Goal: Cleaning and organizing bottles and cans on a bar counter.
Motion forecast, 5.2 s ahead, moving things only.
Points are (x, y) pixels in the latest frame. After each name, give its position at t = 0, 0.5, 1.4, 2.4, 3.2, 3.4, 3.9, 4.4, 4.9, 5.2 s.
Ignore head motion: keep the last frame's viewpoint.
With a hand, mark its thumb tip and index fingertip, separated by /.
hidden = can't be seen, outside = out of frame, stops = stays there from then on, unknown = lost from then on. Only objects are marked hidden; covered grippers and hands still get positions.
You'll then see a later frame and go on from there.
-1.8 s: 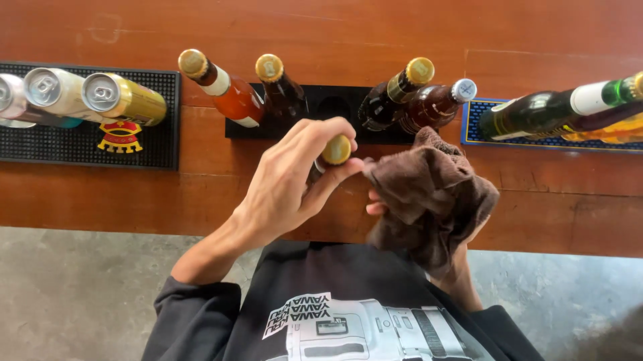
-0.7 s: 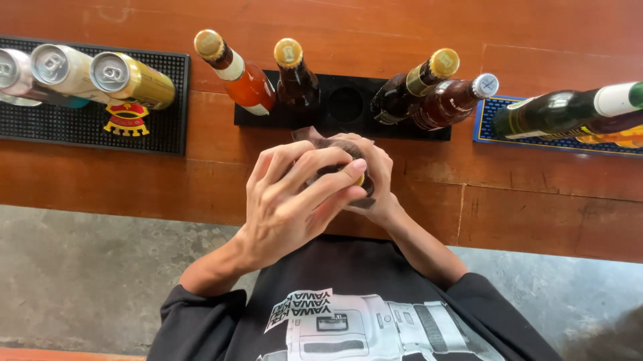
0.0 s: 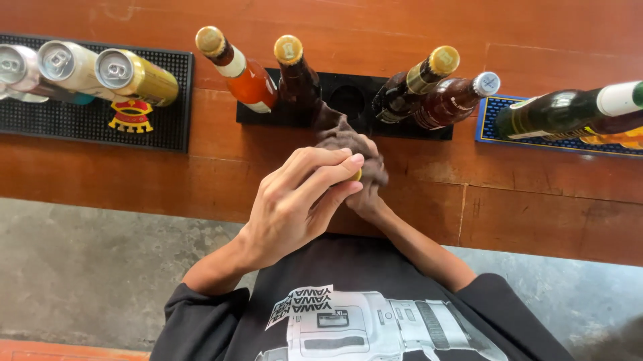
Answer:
brown cloth: (360, 155) (354, 149) (347, 138) (353, 171) (349, 170) (334, 187) (337, 181) (344, 155) (357, 178) (356, 180)
brown bottle with red neck label and gold cap: (350, 175) (348, 176) (343, 170) (351, 177) (335, 171) (325, 183) (324, 174) (324, 166) (354, 116) (361, 61)
left hand: (357, 184)/(356, 164) (360, 186)/(354, 159) (357, 175)/(351, 150) (351, 179)/(369, 165) (339, 183)/(340, 184) (329, 183)/(334, 187) (325, 188)/(334, 191) (337, 179)/(331, 174) (380, 105)/(378, 79) (391, 50)/(383, 5)
right hand: (328, 179)/(334, 152) (347, 155)/(331, 145) (317, 174)/(333, 143) (323, 182)/(344, 147) (322, 189)/(325, 144) (307, 192)/(309, 149) (309, 183)/(317, 142) (336, 181)/(336, 148) (352, 186)/(348, 166) (355, 189)/(352, 165)

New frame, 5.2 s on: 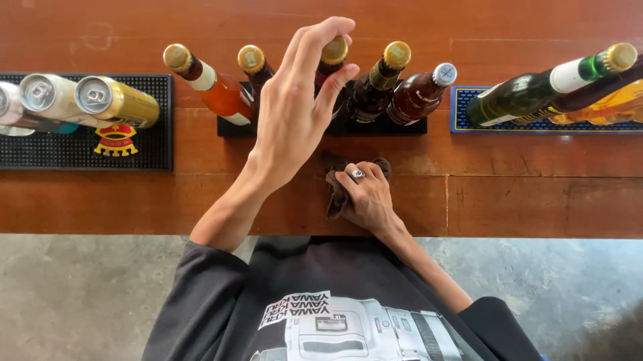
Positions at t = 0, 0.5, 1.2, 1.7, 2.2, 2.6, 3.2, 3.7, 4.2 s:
brown cloth: (344, 191) (343, 190) (342, 191) (403, 196) (396, 196) (421, 200) (399, 209) (549, 254) (410, 194)
brown bottle with red neck label and gold cap: (330, 80) (336, 88) (334, 99) hidden hidden hidden (331, 102) stops
dark bottle with gold neck label and gold cap: (374, 88) (374, 88) (374, 88) (374, 88) (392, 87) (379, 114) (334, 152) (342, 161) (342, 171)
left hand: (356, 69)/(342, 32) (364, 74)/(335, 44) (360, 59)/(322, 27) (414, 91)/(393, 48) (402, 74)/(383, 61) (393, 102)/(373, 80) (358, 151)/(333, 125) (359, 166)/(339, 144) (367, 180)/(341, 161)
right hand: (343, 199)/(338, 176) (342, 198)/(337, 175) (345, 201)/(338, 177) (428, 163)/(401, 157) (440, 177)/(409, 167) (506, 185)/(437, 154) (443, 181)/(406, 162) (419, 172)/(411, 167) (386, 177)/(382, 176)

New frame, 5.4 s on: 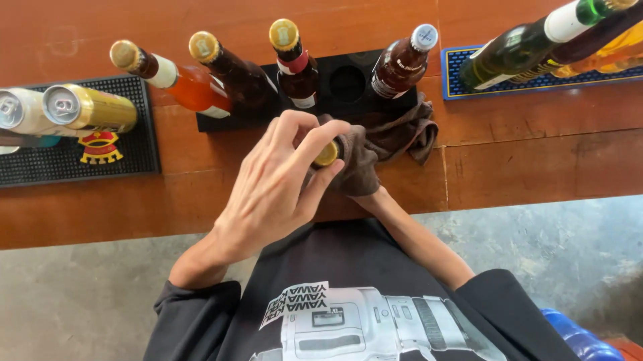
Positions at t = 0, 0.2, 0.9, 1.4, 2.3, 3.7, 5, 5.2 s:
brown cloth: (380, 145) (377, 147) (368, 143) (352, 140) (354, 154) (362, 152) (398, 171) (409, 172)
dark bottle with gold neck label and gold cap: (327, 154) (321, 155) (323, 162) (323, 162) (323, 173) (325, 165) (342, 65) (338, 58)
left hand: (336, 165)/(340, 126) (340, 157)/(329, 123) (327, 179)/(330, 147) (326, 177)/(331, 141) (344, 164)/(299, 173) (338, 178)/(332, 148) (364, 35)/outside (352, 31)/outside
right hand: (313, 160)/(321, 135) (318, 164)/(323, 135) (313, 159)/(308, 141) (314, 159)/(312, 145) (300, 188)/(297, 157) (305, 181)/(315, 140) (432, 164)/(408, 170) (450, 165)/(412, 172)

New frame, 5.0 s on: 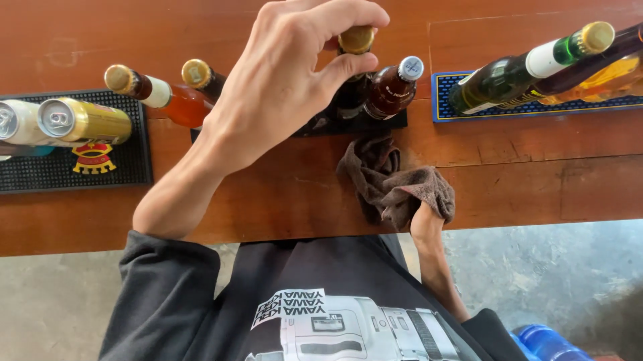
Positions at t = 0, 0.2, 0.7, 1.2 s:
brown cloth: (394, 186) (406, 188) (447, 176) (445, 186)
left hand: (374, 59)/(376, 14) (362, 53)/(370, 13) (360, 74)/(368, 39) (364, 78)/(361, 47)
right hand: (428, 181)/(404, 185) (446, 184)/(409, 188) (400, 205)/(401, 184) (389, 200)/(393, 174)

